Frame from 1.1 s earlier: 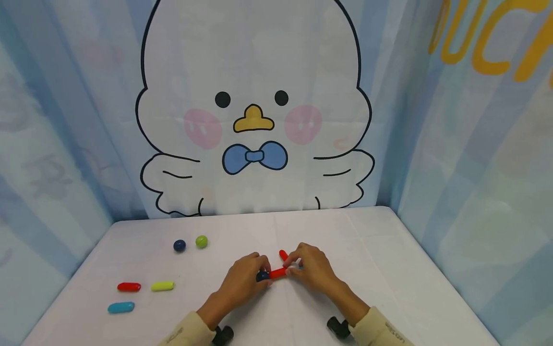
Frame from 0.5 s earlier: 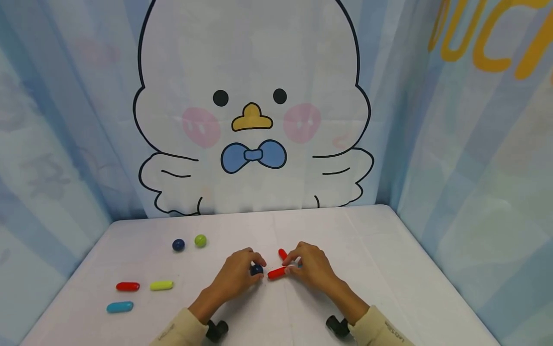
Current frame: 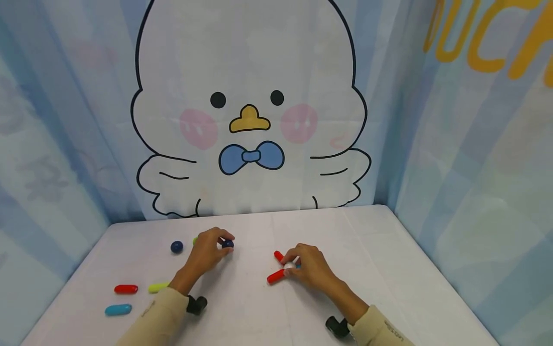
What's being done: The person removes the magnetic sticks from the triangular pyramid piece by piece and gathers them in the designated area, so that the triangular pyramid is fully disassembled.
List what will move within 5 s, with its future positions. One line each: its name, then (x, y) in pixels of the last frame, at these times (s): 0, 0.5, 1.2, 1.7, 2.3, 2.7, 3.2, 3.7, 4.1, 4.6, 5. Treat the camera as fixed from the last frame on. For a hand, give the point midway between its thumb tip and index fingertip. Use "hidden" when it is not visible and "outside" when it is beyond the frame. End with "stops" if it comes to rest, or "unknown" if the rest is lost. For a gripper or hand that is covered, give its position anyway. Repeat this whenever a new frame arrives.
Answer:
red magnetic stick: (280, 258) (278, 261) (275, 264) (274, 268) (252, 269) (204, 283) (170, 297) (168, 299) stops
red magnetic stick: (276, 277) (277, 280) (281, 282) (281, 284) (279, 280) (277, 279) (273, 276) (276, 278) (275, 276) (274, 276) (252, 279)
left hand: (236, 244) (228, 236) (266, 257) (280, 267) (256, 272) (211, 284) (176, 300) (202, 291) (266, 277) (275, 275) (253, 280)

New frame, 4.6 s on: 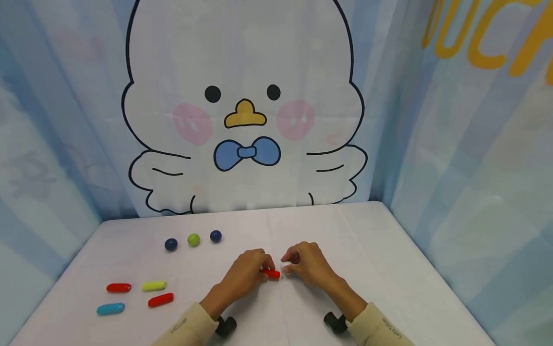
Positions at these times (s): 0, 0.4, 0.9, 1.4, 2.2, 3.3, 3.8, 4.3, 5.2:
red magnetic stick: (270, 274) (247, 277) (192, 298) (170, 310) stops
white magnetic ball: (286, 268) (286, 267) (287, 267) (285, 267) (284, 268) (276, 260) (228, 243) (182, 255) (168, 259)
light blue magnetic stick: hidden hidden hidden hidden (299, 272) (296, 272) (292, 273) (291, 273) (222, 298)
left hand: (271, 272) (249, 277) (197, 300) (176, 312) (243, 290) (282, 259) (236, 243) (190, 256) (174, 258)
right hand: (285, 265) (284, 265) (284, 264) (283, 264) (301, 271) (298, 271) (295, 272) (293, 274) (228, 297)

